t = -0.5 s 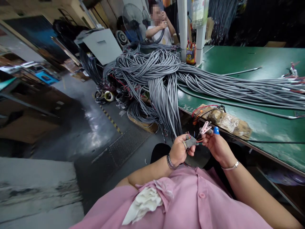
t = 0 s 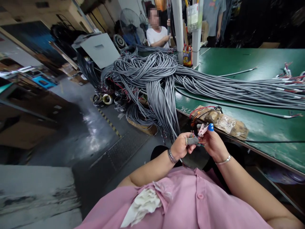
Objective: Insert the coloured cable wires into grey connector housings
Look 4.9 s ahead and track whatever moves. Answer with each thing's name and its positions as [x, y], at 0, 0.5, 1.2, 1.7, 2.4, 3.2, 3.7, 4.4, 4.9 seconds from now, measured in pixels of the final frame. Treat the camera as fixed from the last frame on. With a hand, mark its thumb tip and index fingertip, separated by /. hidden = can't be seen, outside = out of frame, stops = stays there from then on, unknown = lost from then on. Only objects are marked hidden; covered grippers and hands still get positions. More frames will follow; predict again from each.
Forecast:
grey cable with coloured wires: [194, 139] [194, 142] [193, 140] [191, 142] [192, 139] [192, 146] [192, 146] [191, 145] [189, 144]
left hand: [199, 139]/[196, 142] [197, 142]/[195, 146] [195, 139]/[194, 143] [194, 141]/[193, 145] [195, 137]/[194, 141] [195, 145]/[193, 150] [196, 145]/[193, 149] [194, 144]/[193, 149] [192, 142]/[191, 147]
right hand: [210, 124]/[200, 129] [215, 124]/[201, 132] [210, 125]/[200, 130] [214, 125]/[201, 131] [210, 125]/[203, 129] [199, 143]/[199, 144] [200, 141]/[198, 143] [194, 141]/[195, 142] [195, 140]/[196, 142]

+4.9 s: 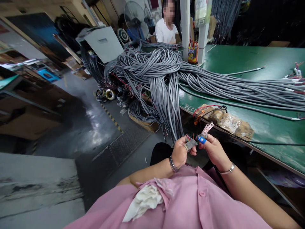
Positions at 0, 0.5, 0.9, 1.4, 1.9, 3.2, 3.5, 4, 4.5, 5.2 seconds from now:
right hand: [199, 139]/[199, 141] [199, 138]/[198, 140] [218, 126]/[206, 131] [201, 139]/[201, 139] [204, 139]/[204, 142] [211, 125]/[206, 130] [215, 125]/[205, 130] [218, 123]/[206, 128] [213, 127]/[208, 131] [219, 125]/[205, 127]

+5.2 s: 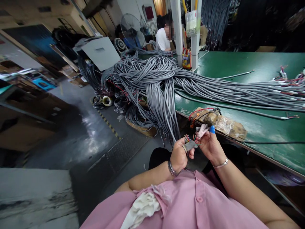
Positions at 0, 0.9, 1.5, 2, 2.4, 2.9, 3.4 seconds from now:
grey cable with coloured wires: [191, 142] [191, 141] [191, 138] [192, 138] [188, 140] [187, 143] [170, 151]
left hand: [193, 143]/[193, 146] [193, 140]/[194, 145] [194, 140]/[193, 138] [195, 142]/[195, 139] [192, 140]/[191, 144] [191, 144]/[190, 144] [169, 145]/[169, 143]
right hand: [213, 127]/[200, 130] [210, 127]/[202, 130] [208, 128]/[205, 134] [207, 126]/[202, 129] [212, 128]/[203, 132] [208, 133]/[204, 136] [213, 145]/[211, 145]

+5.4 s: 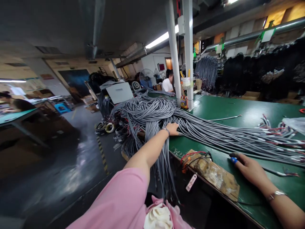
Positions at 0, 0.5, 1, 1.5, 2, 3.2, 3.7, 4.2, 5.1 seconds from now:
grey cable with coloured wires: [222, 150] [212, 149] [206, 142] [210, 145] hidden [49, 174] [142, 191] [188, 192] [201, 227]
left hand: [182, 135]/[178, 129] [185, 144]/[181, 138] [189, 137]/[188, 136] [193, 146]/[191, 144] unknown

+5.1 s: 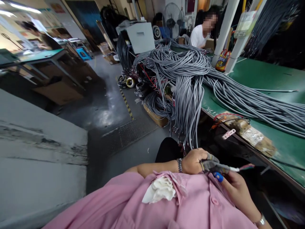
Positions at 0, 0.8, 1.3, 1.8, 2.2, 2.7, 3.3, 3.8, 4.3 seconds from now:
grey cable with coloured wires: [219, 165] [208, 163] [213, 160] [214, 160] [211, 154] [210, 147] [209, 151] [206, 148] [205, 147]
left hand: [215, 167]/[218, 161] [198, 164]/[198, 162] [198, 159]/[200, 155] [206, 151]/[208, 151] [208, 170]/[217, 152] [210, 150]/[208, 157] [215, 156]/[210, 160] [213, 153]/[208, 154] [210, 148]/[205, 150]
right hand: [217, 176]/[214, 172] [227, 158]/[226, 162] [221, 158]/[221, 156] [221, 159]/[221, 157] [217, 153]/[216, 153] [219, 149]/[215, 148] [215, 152]/[215, 156] [212, 150]/[214, 153] [221, 146]/[213, 151]

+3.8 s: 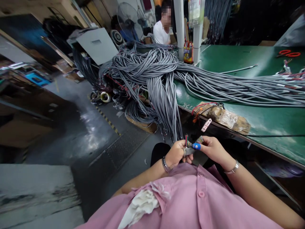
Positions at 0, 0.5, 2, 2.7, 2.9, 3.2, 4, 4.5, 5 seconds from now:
grey cable with coloured wires: [189, 146] [187, 144] [186, 143] [190, 150] [189, 148] [189, 149] [187, 143] [188, 143] [194, 135]
left hand: [196, 149]/[193, 150] [192, 144]/[188, 147] [188, 141]/[186, 144] [198, 151]/[193, 154] [196, 149]/[193, 153] [195, 150]/[191, 154] [190, 142]/[187, 146] [192, 143]/[188, 148] [198, 136]/[195, 137]
right hand: [194, 146]/[197, 148] [202, 139]/[197, 145] [194, 151]/[196, 155] [201, 138]/[197, 137] [196, 146]/[195, 147] [193, 147]/[195, 149] [198, 143]/[197, 144] [208, 135]/[209, 139] [210, 121]/[203, 127]

